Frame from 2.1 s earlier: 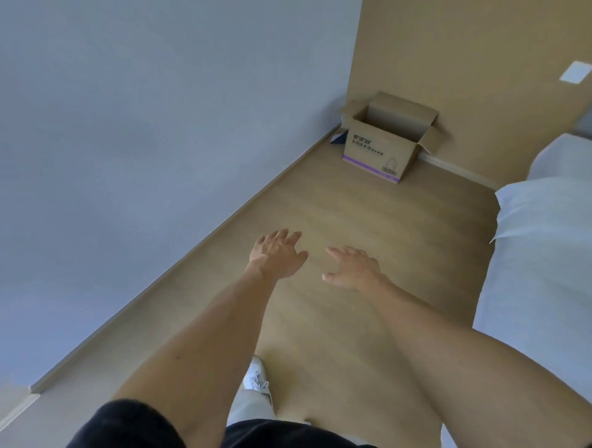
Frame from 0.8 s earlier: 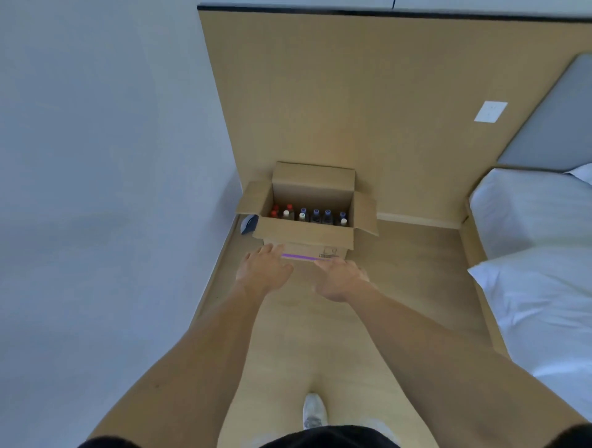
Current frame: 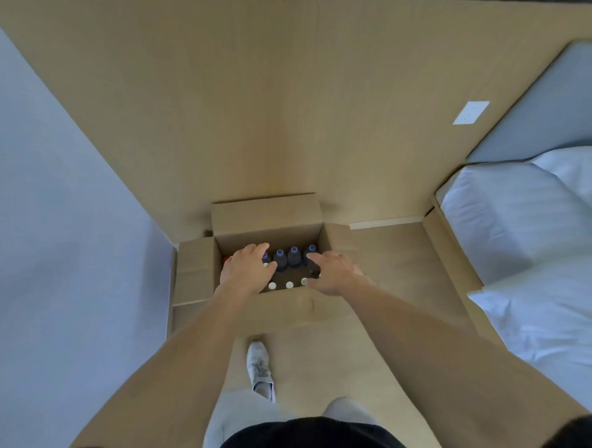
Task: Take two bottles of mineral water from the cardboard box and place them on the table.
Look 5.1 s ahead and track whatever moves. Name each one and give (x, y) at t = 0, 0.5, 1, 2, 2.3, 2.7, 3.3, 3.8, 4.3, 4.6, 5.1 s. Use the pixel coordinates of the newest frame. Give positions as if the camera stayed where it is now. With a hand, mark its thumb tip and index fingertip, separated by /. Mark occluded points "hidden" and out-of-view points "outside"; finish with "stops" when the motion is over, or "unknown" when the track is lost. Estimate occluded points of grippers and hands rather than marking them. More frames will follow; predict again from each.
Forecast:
white-capped water bottle with red and white label: (272, 285) (272, 285) (272, 285) (273, 288) (273, 289) (273, 268) (266, 234) (264, 213) (279, 188) (315, 182) (427, 279)
white-capped water bottle with red and white label: (290, 285) (290, 285) (290, 285) (285, 276) (284, 281) (284, 265) (284, 230) (285, 217) (303, 200) (340, 201) (459, 332)
left hand: (272, 260)/(264, 242) (259, 239)/(257, 227) (266, 273)/(265, 261) (273, 293)/(271, 282) (272, 293)/(271, 283) (274, 275)/(271, 268) (268, 216)/(269, 223) (271, 206)/(274, 206) (290, 180)/(288, 180) (329, 177)/(328, 173) (455, 285)/(447, 273)
right hand: (304, 279)/(310, 254) (294, 245)/(300, 230) (291, 270)/(290, 255) (285, 282)/(281, 272) (284, 287)/(281, 278) (285, 272)/(282, 263) (280, 213)/(279, 218) (276, 200)/(277, 205) (300, 187)/(302, 192) (342, 184)/(344, 191) (474, 315)/(462, 319)

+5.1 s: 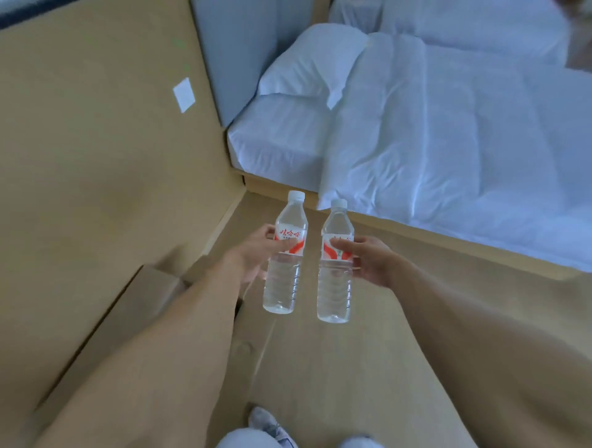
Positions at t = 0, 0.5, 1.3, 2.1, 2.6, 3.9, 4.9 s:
white-capped water bottle with red and white label: (286, 255) (537, 301) outside outside outside outside outside
white-capped water bottle with red and white label: (336, 263) outside outside outside outside outside outside
left hand: (302, 241)/(291, 233) (573, 296)/(546, 284) outside outside outside outside outside
right hand: (330, 246)/(329, 250) outside outside outside outside outside outside

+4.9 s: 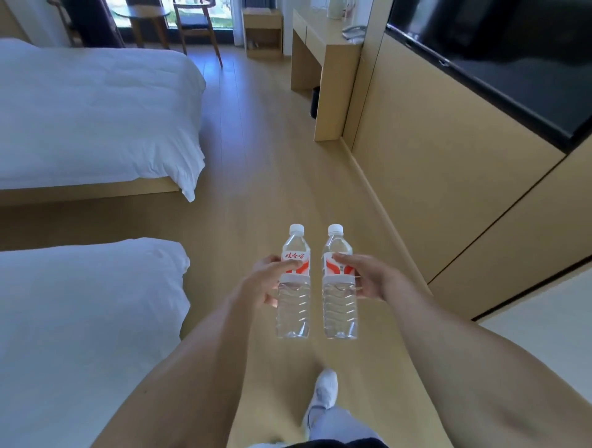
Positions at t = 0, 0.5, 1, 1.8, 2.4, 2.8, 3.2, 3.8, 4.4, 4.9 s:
white-capped water bottle with red and white label: (294, 284) (289, 193) (289, 147) (267, 87) (271, 50) (271, 40) (268, 27) (283, 15) (308, 9) (328, 8)
white-capped water bottle with red and white label: (339, 284) (324, 191) (316, 142) (287, 82) (289, 48) (286, 41) (281, 26) (294, 17) (317, 14) (334, 11)
left hand: (302, 264)/(294, 266) (297, 172)/(291, 178) (295, 129)/(290, 136) (270, 72)/(266, 77) (275, 36)/(270, 41) (274, 27)/(270, 32) (271, 16)/(268, 20) (286, 5)/(284, 10) (312, 3)/(311, 7) (330, 5)/(332, 6)
right hand: (330, 260)/(331, 265) (317, 172)/(317, 183) (310, 127)/(310, 135) (282, 71)/(284, 78) (285, 38)/(286, 44) (283, 31)/(284, 37) (279, 16)/(281, 24) (294, 9)/(294, 15) (318, 7)/(318, 11) (336, 5)/(340, 8)

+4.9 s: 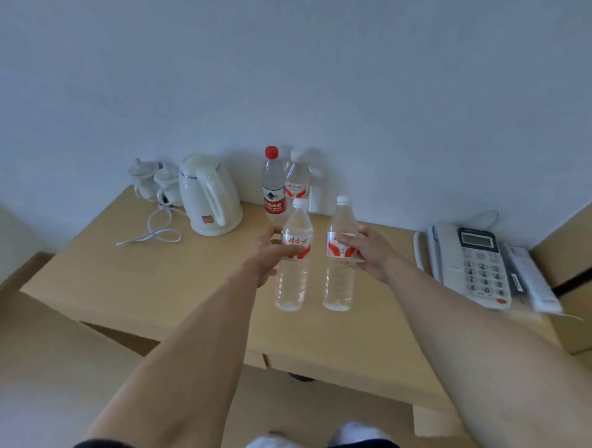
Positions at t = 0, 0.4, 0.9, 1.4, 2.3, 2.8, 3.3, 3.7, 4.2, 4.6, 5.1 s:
white-capped water bottle with red and white label: (294, 257) (316, 225) (325, 210) (323, 206) (322, 187) (324, 183) (323, 183) stops
white-capped water bottle with red and white label: (340, 256) (354, 223) (352, 210) (351, 208) (351, 205) (352, 205) (351, 203) (348, 188) (344, 180) stops
left hand: (305, 251)/(293, 237) (322, 237)/(311, 212) (326, 226)/(318, 201) (326, 214)/(323, 185) (330, 167)/(328, 153) (330, 168)/(336, 147) (323, 167)/(332, 153) (323, 169)/(335, 147) (318, 187)/(330, 152) (318, 189)/(330, 154) (328, 166)/(331, 149)
right hand: (333, 239)/(339, 232) (348, 228)/(360, 209) (348, 221)/(356, 200) (351, 221)/(359, 194) (354, 208)/(361, 192) (355, 210)/(361, 192) (353, 210)/(359, 189) (353, 194)/(359, 175) (348, 187)/(357, 164) (350, 186)/(360, 170) (350, 185)/(360, 173)

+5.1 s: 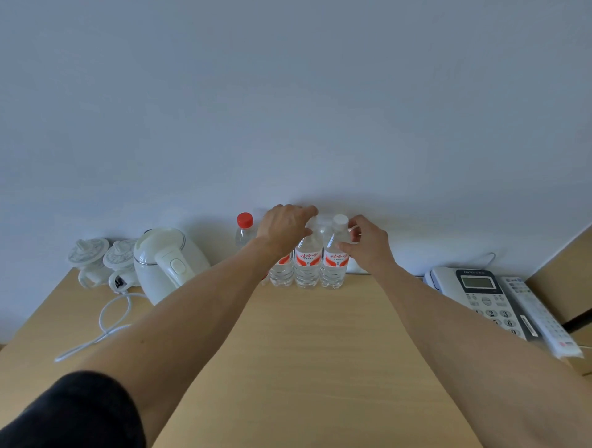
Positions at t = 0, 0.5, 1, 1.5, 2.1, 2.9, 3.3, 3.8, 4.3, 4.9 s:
left hand: (311, 227)/(312, 207) (308, 227)/(311, 208) (309, 233)/(309, 196) (300, 209)/(293, 190) (465, 257)/(451, 230) unknown
right hand: (338, 246)/(347, 230) (336, 246)/(347, 230) (336, 249)/(347, 218) (358, 251)/(358, 213) (490, 309)/(509, 269) unknown

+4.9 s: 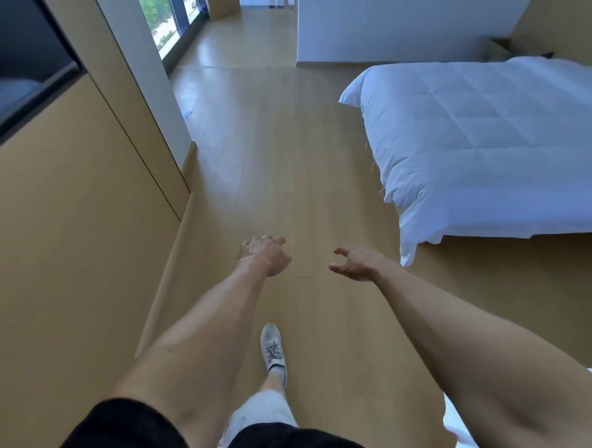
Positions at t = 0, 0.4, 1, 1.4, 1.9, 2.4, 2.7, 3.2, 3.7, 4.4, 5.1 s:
left hand: (287, 255)/(281, 241) (276, 172)/(275, 165) (284, 115)/(280, 111) (291, 74)/(287, 71) (289, 53)/(286, 51) (288, 35)/(288, 33) (294, 26)/(294, 24) (308, 12)/(309, 11) outside outside outside
right hand: (329, 263)/(336, 249) (304, 175)/(312, 168) (301, 116)/(307, 111) (302, 75)/(307, 71) (298, 53)/(304, 50) (297, 31)/(305, 30) (301, 26)/(308, 26) (315, 13)/(321, 14) (338, 1)/(345, 2) outside/(386, 1) outside

